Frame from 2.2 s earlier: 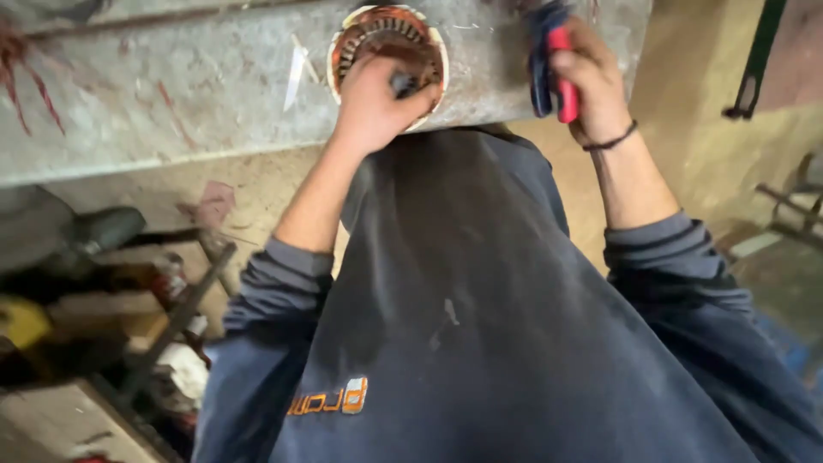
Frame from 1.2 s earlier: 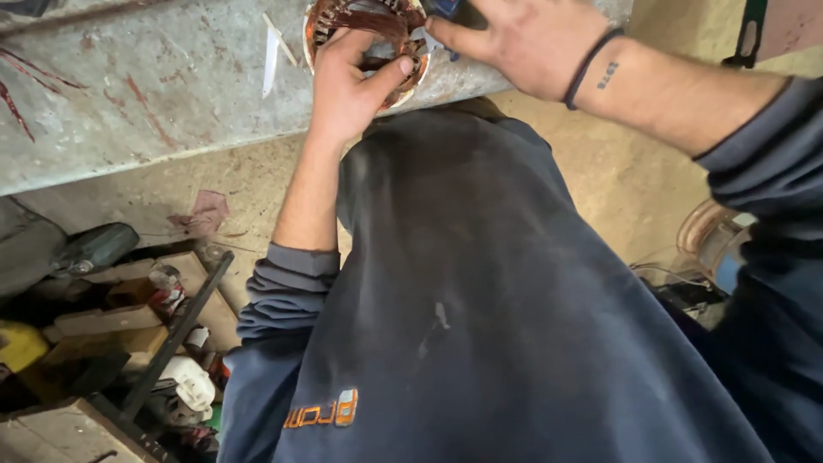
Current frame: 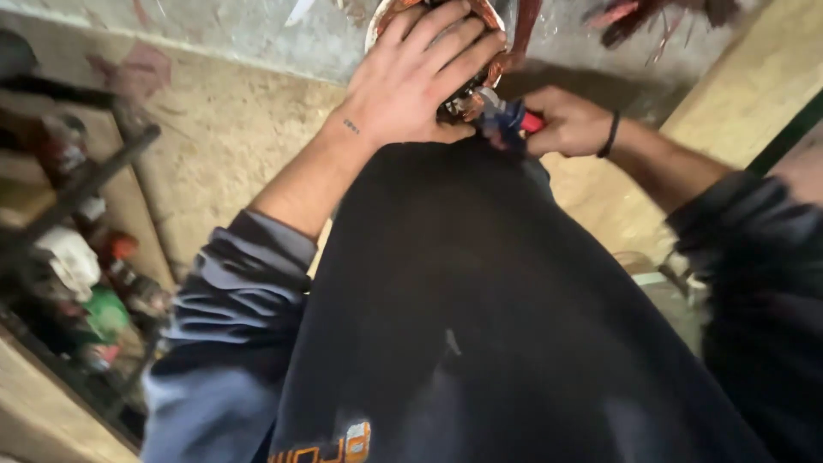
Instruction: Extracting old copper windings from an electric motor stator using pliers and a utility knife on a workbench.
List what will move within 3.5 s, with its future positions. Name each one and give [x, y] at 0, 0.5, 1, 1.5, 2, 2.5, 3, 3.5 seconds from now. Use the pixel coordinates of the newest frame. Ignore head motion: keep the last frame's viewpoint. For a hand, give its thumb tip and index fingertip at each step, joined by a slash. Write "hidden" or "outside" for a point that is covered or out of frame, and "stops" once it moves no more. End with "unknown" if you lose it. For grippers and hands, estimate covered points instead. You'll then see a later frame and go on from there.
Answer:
round motor stator with copper windings: [437, 54] [430, 100] [423, 101] [428, 102] [436, 95] [425, 92] stops
red and blue handled cutting pliers: [507, 118] [512, 163] [475, 159] [489, 158] [508, 159] [574, 156] [585, 149] [600, 162]
bundle of copper wire: [522, 31] [505, 83] [486, 109] [492, 112] [498, 91] [544, 94] [619, 78] [619, 78]
left hand: [459, 128]/[491, 38] [455, 166]/[473, 114] [475, 127]/[457, 121] [485, 136]/[475, 132] [487, 138]/[481, 126] [502, 140]/[488, 134] [603, 23]/[576, 15] [570, 98]/[575, 63]
right hand: [518, 149]/[495, 135] [526, 195]/[522, 135] [482, 189]/[494, 149] [495, 184]/[510, 142] [509, 185]/[519, 140] [572, 180]/[579, 140] [572, 174]/[571, 142] [593, 179]/[591, 149]

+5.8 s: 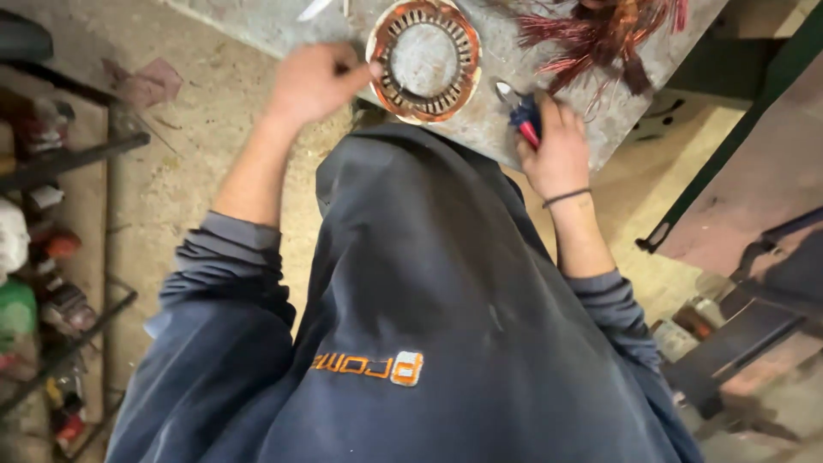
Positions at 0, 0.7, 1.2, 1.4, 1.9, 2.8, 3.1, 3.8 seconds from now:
round motor stator with copper windings: [423, 59] [427, 45] [424, 79] [413, 78] [407, 75] [402, 80] [404, 77] [406, 69]
red and blue handled cutting pliers: [525, 116] [485, 71] stops
left hand: [380, 74]/[356, 68] [360, 23]/outside unknown
right hand: [523, 139]/[540, 95] [379, 79]/[412, 56] [386, 106]/[399, 90] [390, 120]/[398, 99] [383, 113]/[395, 102] [385, 102]/[402, 83] [403, 86]/[411, 88] [378, 98]/[395, 80]

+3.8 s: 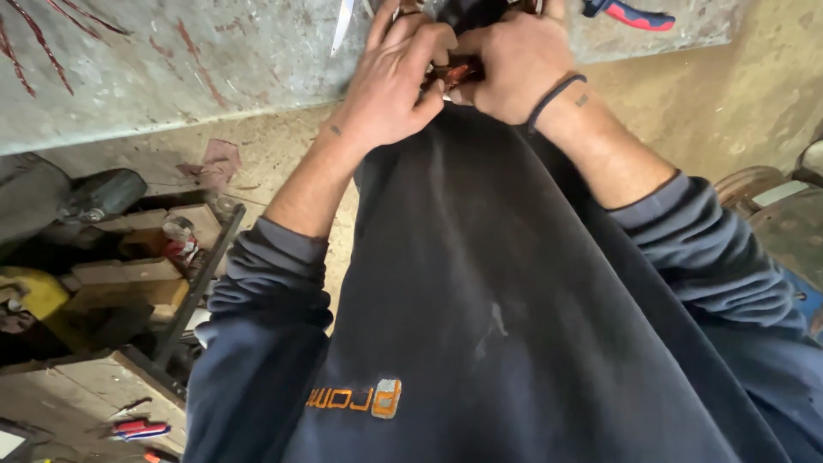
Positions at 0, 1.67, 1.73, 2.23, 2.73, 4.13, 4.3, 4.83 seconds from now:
round motor stator with copper windings: [463, 39] [461, 69] [464, 68] [452, 65] [421, 12] outside outside [463, 38]
red and blue handled cutting pliers: [620, 10] [620, 10] [620, 10] [620, 10] [620, 10] [542, 73] [533, 39] [517, 82]
left hand: [441, 85]/[448, 34] [453, 82]/[448, 66] [451, 81]/[448, 65] [449, 83]/[446, 57] [420, 57]/[411, 5] [414, 43]/[388, 0] [438, 47]/[410, 11] [443, 102]/[434, 70]
right hand: [453, 92]/[460, 61] [462, 98]/[471, 73] [461, 94]/[467, 71] [476, 74]/[482, 59] [437, 41]/[438, 25] [540, 129]/[544, 61] [541, 87]/[561, 7] [528, 101]/[559, 64]

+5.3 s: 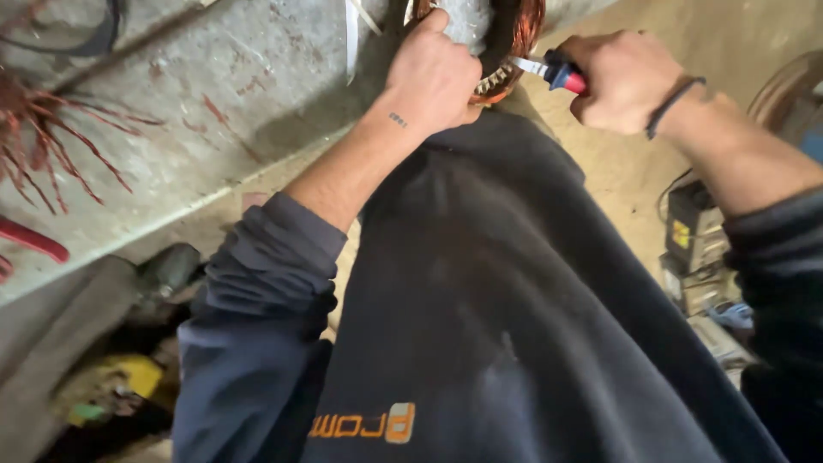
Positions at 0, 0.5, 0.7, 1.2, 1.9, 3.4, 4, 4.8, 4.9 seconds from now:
round motor stator with copper windings: [476, 33] [500, 45] [517, 36] [501, 39] [502, 18] [459, 52] [451, 74] [454, 53] [453, 51]
red and blue handled cutting pliers: [561, 73] [562, 85] [584, 96] [572, 70] [577, 49] outside stops
bundle of copper wire: [525, 28] [544, 36] [561, 36] [543, 33] [547, 7] [478, 108] [493, 122] [488, 55] [528, 58]
left hand: [469, 109]/[442, 90] [479, 115]/[465, 94] [491, 108]/[476, 91] [480, 99]/[472, 77] [472, 99]/[469, 67] [469, 129]/[456, 114] [428, 103]/[421, 79] [486, 119]/[466, 107] [485, 119]/[465, 107]
right hand: [582, 101]/[575, 71] [588, 115]/[557, 113] [600, 124]/[567, 94] [581, 108]/[595, 31] [603, 83]/[571, 84] [492, 123]/[498, 86] [502, 157]/[506, 114] outside/[496, 45] outside/[522, 49]

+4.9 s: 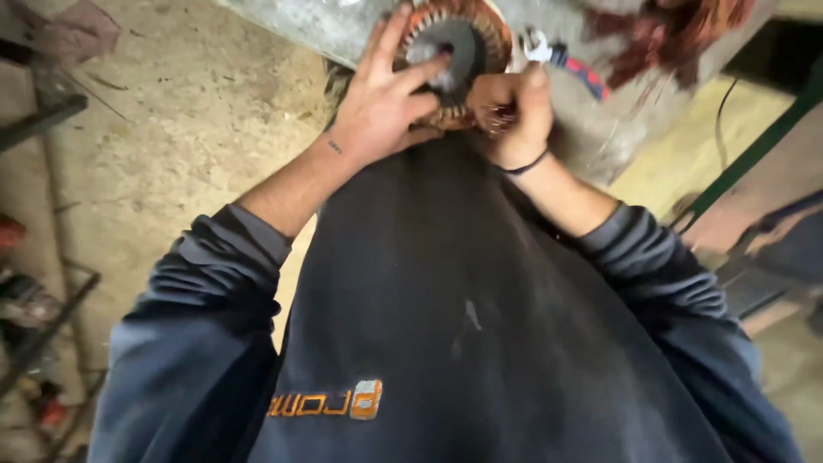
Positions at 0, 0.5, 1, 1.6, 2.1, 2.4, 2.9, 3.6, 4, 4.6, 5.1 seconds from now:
round motor stator with copper windings: [450, 62] [457, 67] [452, 60] [460, 65] [460, 62] [465, 58] [466, 53] [457, 57] [457, 57] [464, 50] [443, 50]
red and blue handled cutting pliers: [558, 59] [558, 59] [543, 102] [536, 186] [528, 136] [512, 133] [505, 116] [491, 142] [499, 140] [572, 71] [572, 71]
bundle of copper wire: [496, 116] [482, 106] [488, 66] [472, 68] [482, 57] [485, 59] [483, 85] [502, 70] [481, 66] [470, 98] [476, 121]
left hand: [428, 136]/[424, 111] [429, 131]/[440, 87] [493, 89]/[494, 78] [481, 113]/[484, 83] [503, 96]/[496, 71] [504, 97]/[499, 74] [476, 108]/[501, 80] [504, 102]/[502, 66] [516, 89]/[510, 69] [510, 114]/[510, 114] [502, 155]/[501, 148]
right hand: [542, 58]/[498, 106] [566, 129]/[582, 127] [537, 125]/[558, 117] [506, 203]/[517, 163] [522, 154]/[554, 103] [515, 142]/[552, 98] [512, 130]/[534, 84] [489, 169]/[479, 147] [505, 155]/[503, 110] [507, 81]/[542, 31] [467, 43]/outside

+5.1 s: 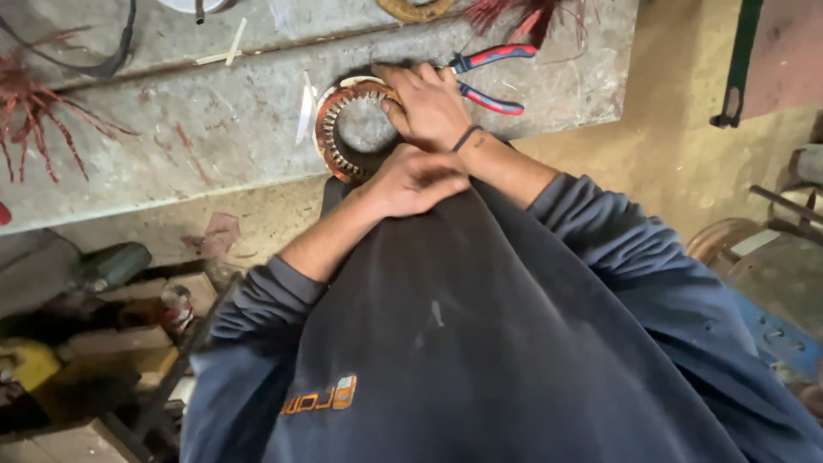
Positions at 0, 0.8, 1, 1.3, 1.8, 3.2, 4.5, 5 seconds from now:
bundle of copper wire: [418, 161] [198, 259] [289, 187] [350, 137] [462, 80] [577, 89] [585, 91] outside
left hand: [452, 174]/[451, 167] [155, 280]/[226, 269] [205, 181]/[252, 189] [319, 104]/[350, 80] [485, 55]/[492, 76] [602, 111]/[590, 73] [576, 72]/[572, 52] [460, 35]/outside
right hand: [386, 106]/[378, 67] [392, 139]/[382, 76] [386, 196]/[378, 138] [412, 171]/[419, 152] [470, 151]/[475, 115] [621, 35]/outside [581, 111]/[580, 108] outside

